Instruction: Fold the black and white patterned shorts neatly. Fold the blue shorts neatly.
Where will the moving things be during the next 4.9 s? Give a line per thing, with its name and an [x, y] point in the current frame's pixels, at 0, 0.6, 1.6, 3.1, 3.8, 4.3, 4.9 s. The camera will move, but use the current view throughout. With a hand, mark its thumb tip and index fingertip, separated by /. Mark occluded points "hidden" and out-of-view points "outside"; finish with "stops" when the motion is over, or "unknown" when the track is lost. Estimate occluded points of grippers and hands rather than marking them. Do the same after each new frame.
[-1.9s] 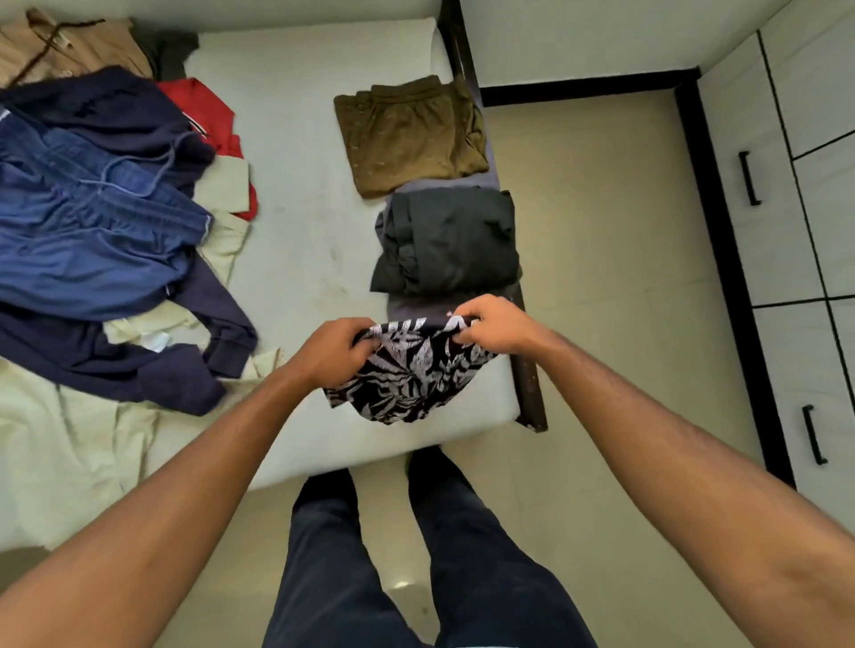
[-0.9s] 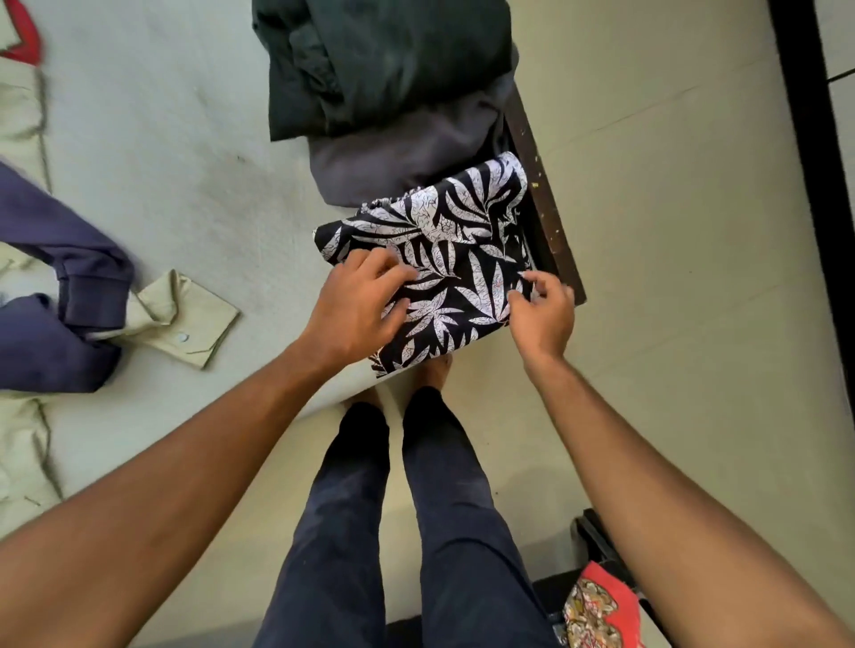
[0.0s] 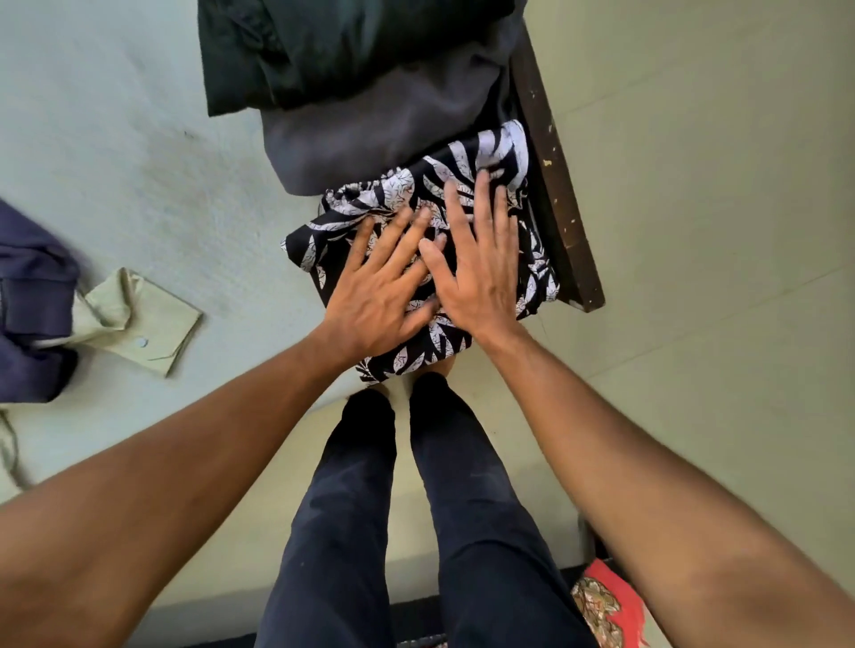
black and white patterned shorts: [425, 247] outside stops
left hand: [439, 295]/[437, 233] [42, 332]/[55, 319] outside outside outside outside unknown
right hand: [430, 241]/[456, 187] [233, 250]/[215, 256] outside outside outside outside unknown

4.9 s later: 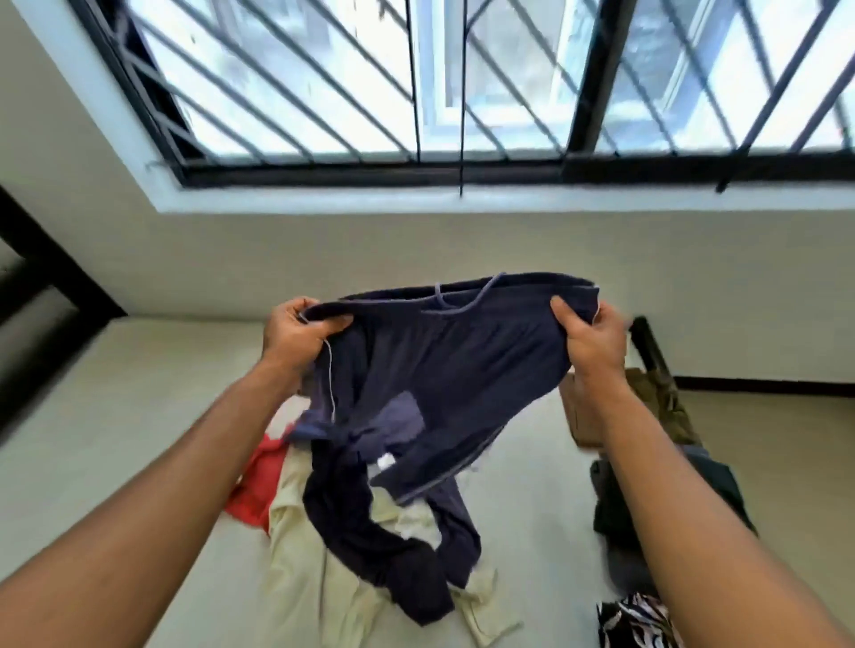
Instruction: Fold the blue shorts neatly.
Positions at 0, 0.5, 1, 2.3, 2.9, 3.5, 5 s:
blue shorts: [441, 367] [490, 389] [445, 390] [419, 432] [434, 410] [426, 268] [497, 606]
left hand: [352, 308]/[334, 303] [409, 278]/[402, 273] [421, 300]/[417, 296] [410, 382]/[422, 375] [404, 345]/[404, 342] [409, 193]/[410, 190] [482, 540]/[474, 535]
right hand: [554, 292]/[558, 295] [562, 265]/[575, 276] [527, 286]/[530, 288] [468, 350]/[452, 323] [522, 356]/[506, 335] [499, 200]/[493, 182] [543, 563]/[552, 546]

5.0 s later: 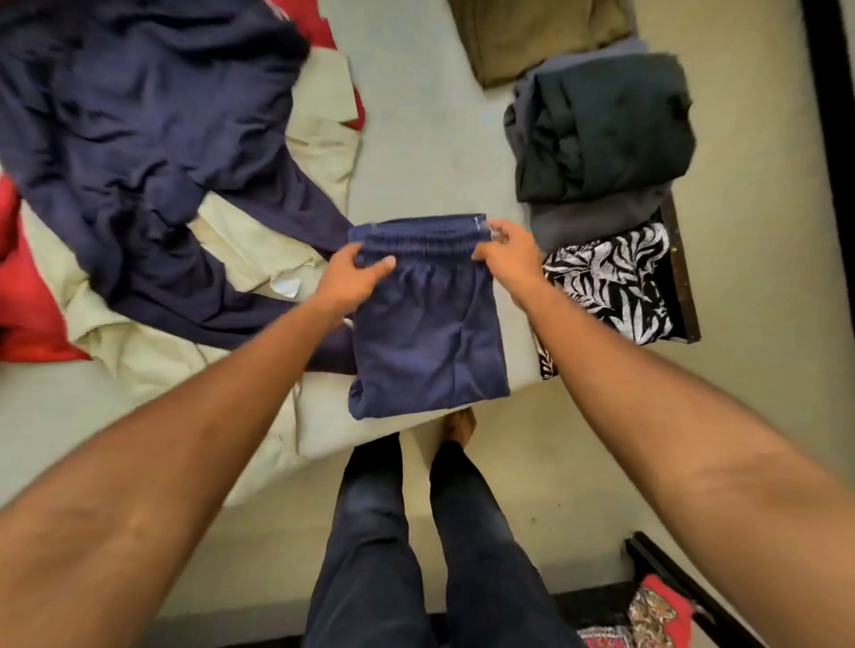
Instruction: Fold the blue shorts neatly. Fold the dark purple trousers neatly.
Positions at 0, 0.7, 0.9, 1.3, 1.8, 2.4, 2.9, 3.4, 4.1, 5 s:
blue shorts: [427, 321] [421, 304] [422, 300] [429, 278] [429, 263] [424, 267] [424, 261] [436, 199] outside [528, 13]
left hand: [392, 263]/[379, 258] [389, 417]/[407, 375] [381, 396]/[398, 377] [366, 268]/[385, 260] [418, 270]/[419, 232] [415, 319]/[413, 265] [408, 322]/[413, 267] [393, 262]/[415, 211] outside [526, 50]/[510, 15]
right hand: [470, 259]/[475, 235] [484, 420]/[463, 376] [488, 388]/[475, 374] [501, 278]/[483, 272] [464, 251]/[467, 229] [479, 295]/[502, 283] [455, 271]/[464, 272] [452, 183]/[475, 173] outside [558, 23]/outside

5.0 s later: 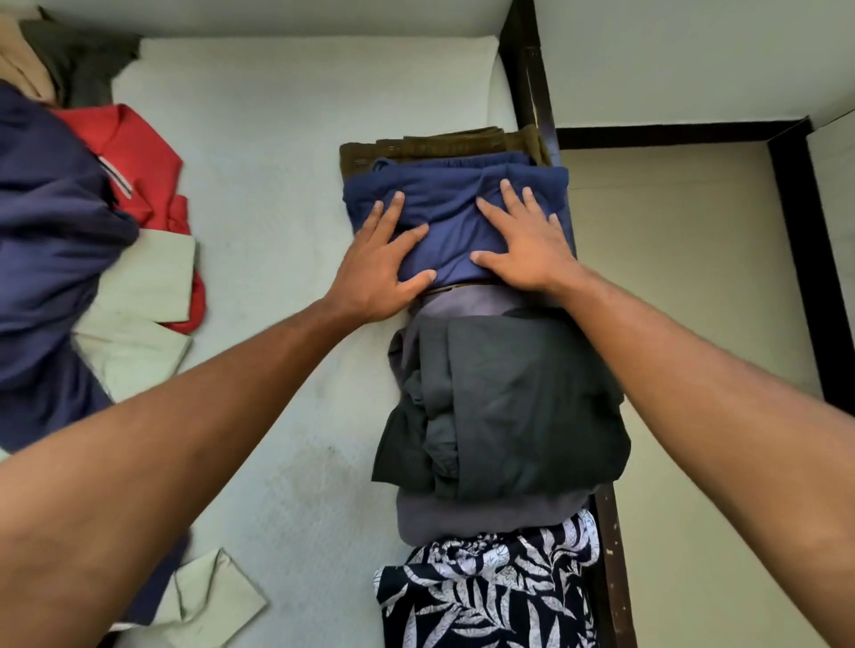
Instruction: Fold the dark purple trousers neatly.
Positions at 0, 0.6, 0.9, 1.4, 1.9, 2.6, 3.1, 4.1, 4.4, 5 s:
blue shorts: [457, 218] [482, 211] stops
dark purple trousers: [47, 261] [47, 261] [47, 261] [62, 318] [36, 358] [123, 461] [124, 456] outside outside outside
left hand: [425, 274]/[415, 230] outside outside outside outside outside outside unknown
right hand: [473, 248]/[483, 201] [76, 454]/[98, 413] outside/[10, 319] [4, 253]/[13, 265] [25, 531]/[36, 554] [90, 436]/[122, 429] [105, 371]/[121, 365] unknown

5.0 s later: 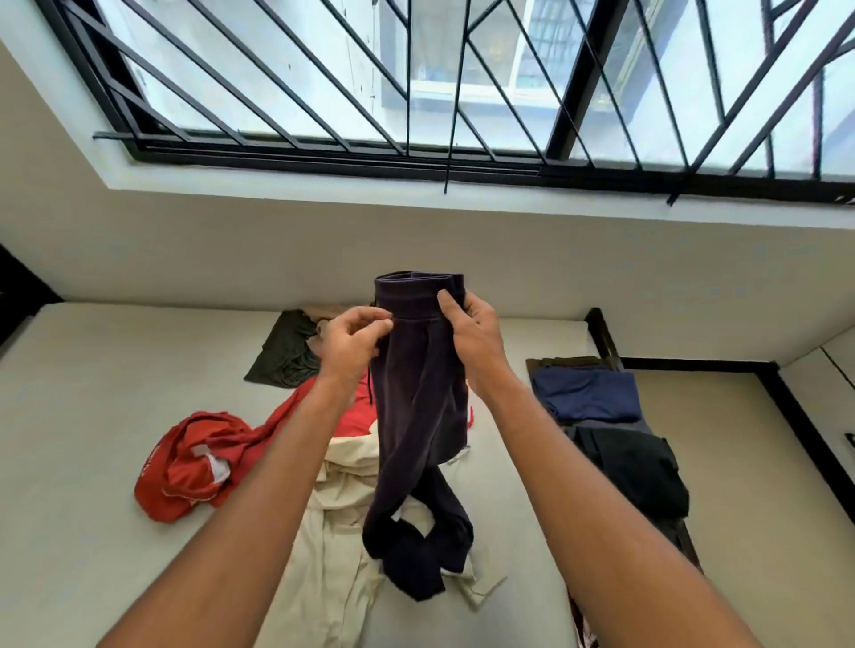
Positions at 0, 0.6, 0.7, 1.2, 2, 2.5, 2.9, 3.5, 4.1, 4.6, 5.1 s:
dark purple trousers: [418, 414] [415, 417] [409, 431] [400, 383] [396, 314] [415, 400] [434, 394] [402, 391] [396, 154] [447, 446] [458, 571]
left hand: [392, 329]/[387, 319] [404, 329]/[401, 310] [403, 334]/[392, 314] [397, 251]/[384, 236] [386, 248]/[358, 257] [391, 417]/[360, 344] [405, 391]/[403, 364] [376, 351]/[379, 335] outside [418, 517]/[430, 496] outside
right hand: [441, 295]/[428, 295] [457, 296]/[441, 295] [452, 321]/[449, 307] [453, 245]/[452, 227] [457, 232]/[449, 215] [443, 365]/[432, 355] [471, 355]/[461, 341] [453, 348]/[445, 334] outside [515, 465]/[505, 449] outside

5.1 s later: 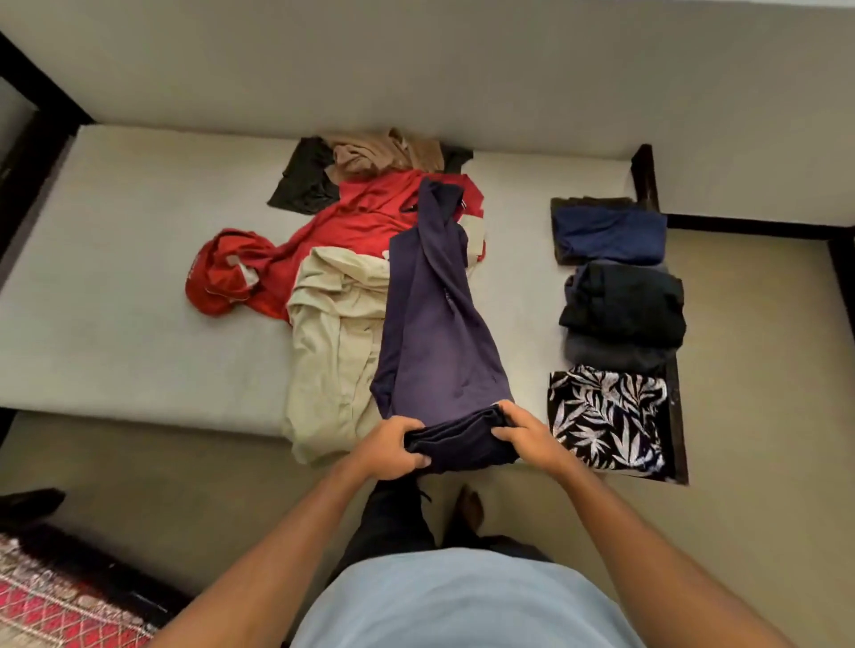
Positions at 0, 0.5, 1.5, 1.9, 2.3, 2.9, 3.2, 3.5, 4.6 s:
dark purple trousers: [438, 347] [426, 215] [439, 281] [452, 349] [444, 310] [441, 318] [443, 310] [444, 303] [444, 292]
left hand: [430, 463]/[422, 440] [381, 119]/[391, 100] [425, 378]/[432, 358] [452, 438]/[456, 421] [431, 350]/[434, 341] [423, 273]/[426, 262] [431, 250]/[428, 241] [454, 228]/[447, 225] [460, 177]/[461, 192]
right hand: [497, 434]/[485, 422] [486, 104]/[481, 74] [507, 344]/[498, 328] [515, 416]/[506, 408] [490, 347]/[483, 336] [439, 267]/[447, 250] [457, 238]/[456, 235] [467, 235]/[473, 231] [453, 220]/[450, 215]

